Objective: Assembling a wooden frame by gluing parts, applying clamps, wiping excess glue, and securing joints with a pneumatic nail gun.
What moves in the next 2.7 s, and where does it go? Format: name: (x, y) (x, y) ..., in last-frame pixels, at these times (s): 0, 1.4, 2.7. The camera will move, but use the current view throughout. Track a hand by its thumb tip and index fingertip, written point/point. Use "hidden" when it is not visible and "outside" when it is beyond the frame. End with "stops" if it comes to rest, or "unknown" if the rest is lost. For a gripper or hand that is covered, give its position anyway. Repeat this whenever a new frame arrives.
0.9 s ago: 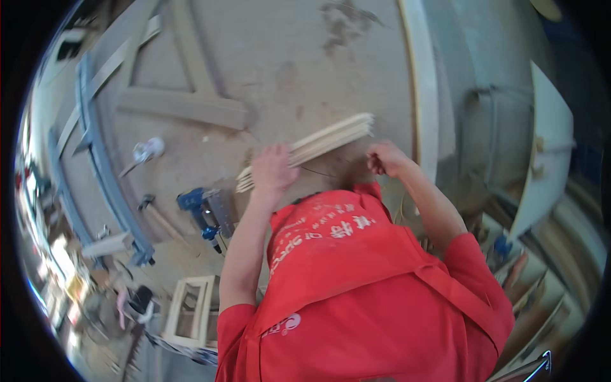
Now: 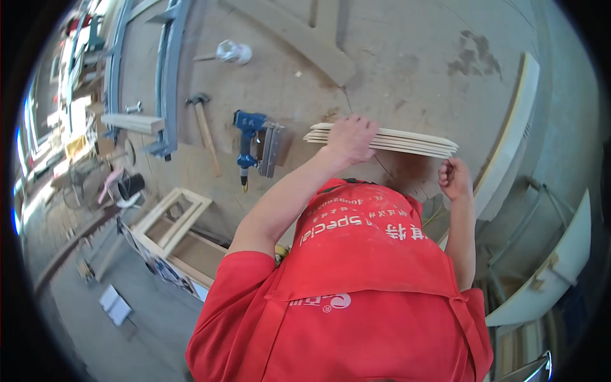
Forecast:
bundle of pale wooden strips: (382, 139) (341, 150) (353, 150)
left hand: (369, 149)/(370, 129) (306, 162)/(288, 140) (312, 176)/(308, 174)
right hand: (450, 157)/(447, 164) (366, 160)/(366, 141) (368, 159)/(370, 145)

